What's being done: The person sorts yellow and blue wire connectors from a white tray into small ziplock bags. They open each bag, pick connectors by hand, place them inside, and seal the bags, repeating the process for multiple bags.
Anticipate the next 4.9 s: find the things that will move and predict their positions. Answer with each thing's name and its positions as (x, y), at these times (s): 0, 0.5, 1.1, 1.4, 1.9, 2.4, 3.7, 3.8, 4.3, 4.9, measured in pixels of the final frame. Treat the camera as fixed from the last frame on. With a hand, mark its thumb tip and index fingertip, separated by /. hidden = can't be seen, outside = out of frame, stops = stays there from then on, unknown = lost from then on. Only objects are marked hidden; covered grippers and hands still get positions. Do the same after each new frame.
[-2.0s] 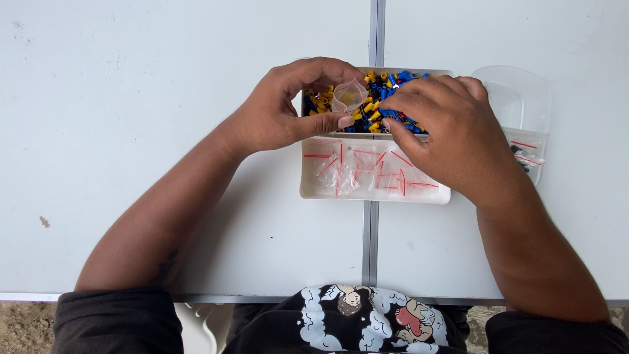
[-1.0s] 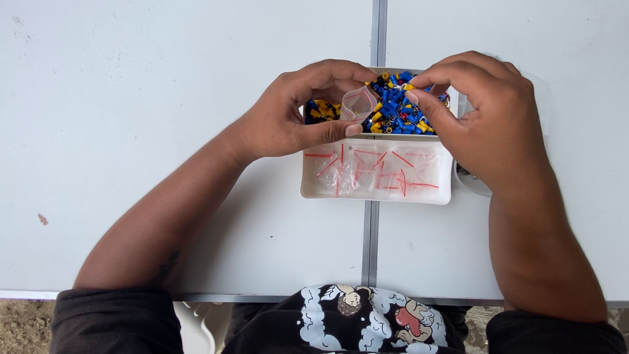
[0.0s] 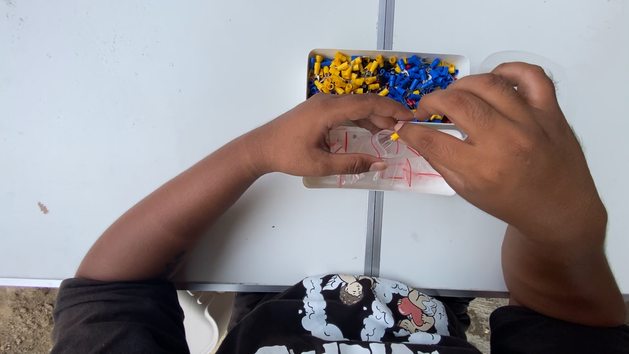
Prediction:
small clear ziplock bag with red stripe: (384, 146) (377, 152) (370, 143) (370, 126) (368, 123) (383, 112) (366, 66) (366, 68) (374, 76) (387, 103)
yellow fork wire connector: (393, 138) (384, 150) (374, 140) (378, 119) hidden hidden hidden hidden hidden hidden
yellow wire connector: hidden hidden hidden hidden hidden hidden hidden hidden (430, 67) (423, 88)
left hand: (377, 166)/(407, 117) (371, 166)/(402, 119) (358, 151)/(387, 103) (353, 123)/(358, 122) (356, 112)/(361, 116) (366, 104)/(368, 103) (362, 97)/(362, 76) (361, 95)/(360, 78) (366, 102)/(348, 107) (370, 126)/(382, 104)
right hand: (424, 111)/(416, 136) (417, 127)/(413, 147) (394, 122)/(396, 137) (387, 111)/(391, 119) (389, 117)/(382, 114) (398, 115)/(407, 117) (393, 96)/(394, 88) (391, 99)/(393, 92) (440, 69)/(443, 58) (429, 82)/(430, 78)

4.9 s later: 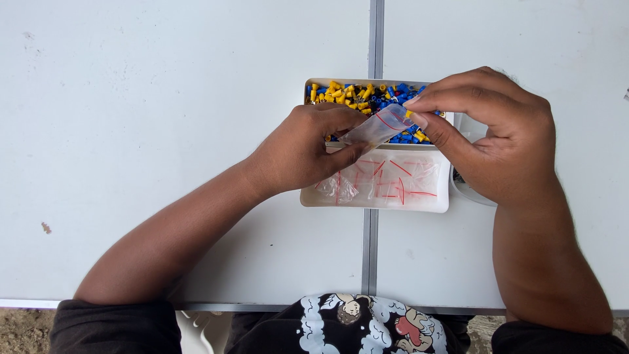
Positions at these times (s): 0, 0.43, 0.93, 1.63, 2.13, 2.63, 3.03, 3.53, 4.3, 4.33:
small clear ziplock bag with red stripe: (377, 127) (374, 132) (379, 123) (363, 130) (372, 116) (367, 123) (368, 127) (369, 126) (397, 122) (401, 123)
yellow wire connector: (409, 114) (386, 129) (380, 129) (360, 135) (359, 120) (348, 129) (335, 134) (337, 129) (377, 135) (384, 138)
left hand: (362, 148)/(374, 128) (365, 151)/(375, 131) (367, 150)/(378, 127) (369, 144)/(366, 142) (362, 130)/(358, 127) (349, 143)/(344, 135) (339, 150)/(344, 141) (339, 144)/(346, 138) (360, 160)/(374, 124) (360, 157)/(374, 124)
right hand: (415, 109)/(415, 106) (406, 118)/(408, 98) (409, 125)/(413, 108) (394, 132)/(401, 132) (399, 126)/(409, 122) (395, 132)/(406, 129) (396, 133)/(406, 129) (398, 135)/(409, 131) (430, 120)/(439, 119) (433, 118)/(441, 117)

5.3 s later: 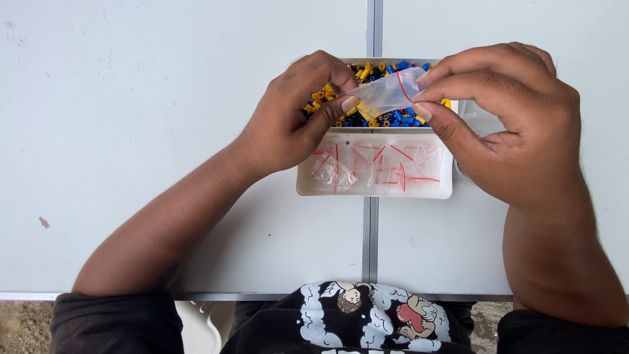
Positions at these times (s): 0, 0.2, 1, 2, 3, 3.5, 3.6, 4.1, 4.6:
small clear ziplock bag with red stripe: (386, 93) (377, 100) (350, 78) (372, 110) (376, 119) (374, 113) (362, 92) (361, 103) (364, 152)
left hand: (349, 96)/(348, 97) (361, 119)/(364, 78) (357, 94)/(351, 47) (369, 120)/(377, 81) (379, 142)/(378, 96) (379, 138)/(377, 87) (369, 121)/(369, 68) (362, 135)/(373, 82) (363, 177)/(384, 130)
right hand: (420, 96)/(427, 99) (412, 100)/(419, 103) (399, 96)/(397, 84) (388, 111)/(383, 101) (396, 116)/(387, 94) (439, 79)/(435, 73) (451, 72)/(446, 64) (555, 50)/(562, 17) (394, 165)/(390, 146)

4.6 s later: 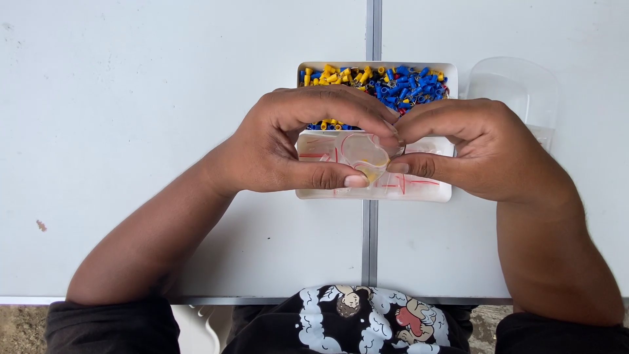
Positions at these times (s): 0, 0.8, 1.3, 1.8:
small clear ziplock bag with red stripe: (366, 157) (382, 97) (391, 124) (391, 102)
left hand: (365, 183)/(387, 137) (357, 110)/(355, 110) (351, 119)/(365, 121) (331, 246)/(333, 230)
right hand: (396, 170)/(392, 151) (381, 131)/(387, 102) (375, 133)/(367, 120) (376, 108)/(379, 100)

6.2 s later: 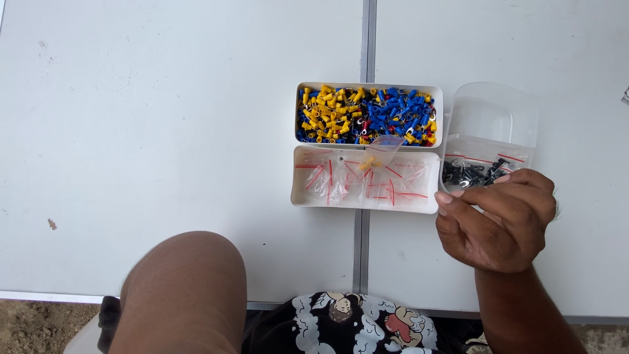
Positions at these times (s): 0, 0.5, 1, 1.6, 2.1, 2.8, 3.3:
small clear ziplock bag with red stripe: (379, 154) (379, 154) (379, 154) (382, 188) (382, 190) (383, 189) (386, 196)
right hand: (453, 198)/(445, 200) (450, 194)/(437, 197) (444, 187)/(436, 194) (432, 183)/(422, 193) (393, 214)/(394, 196) (400, 197)/(397, 191) (404, 197)/(399, 191)

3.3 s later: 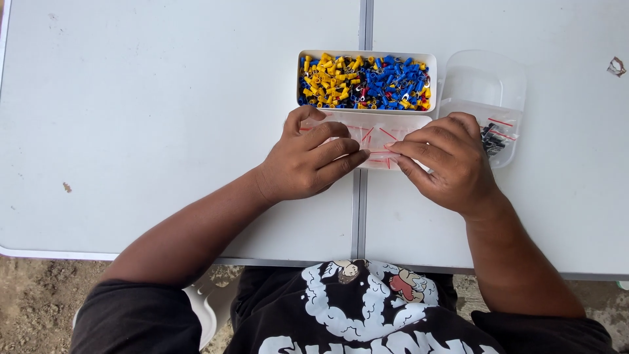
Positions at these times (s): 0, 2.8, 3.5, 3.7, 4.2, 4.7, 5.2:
small clear ziplock bag with red stripe: (380, 156) (361, 136) (373, 139) (373, 144) (376, 142) (368, 160) (329, 117)
left hand: (358, 159)/(364, 158) (347, 127)/(351, 126) (349, 132)/(349, 122) (338, 126)/(347, 130) (358, 140)/(356, 133) (365, 165)/(371, 131) (329, 115)/(330, 92)
right hand: (396, 155)/(392, 149) (497, 208)/(487, 197) (395, 135)/(394, 131) (392, 137)/(389, 130) (392, 136)/(386, 130) (373, 152)/(368, 143) (392, 122)/(393, 121)

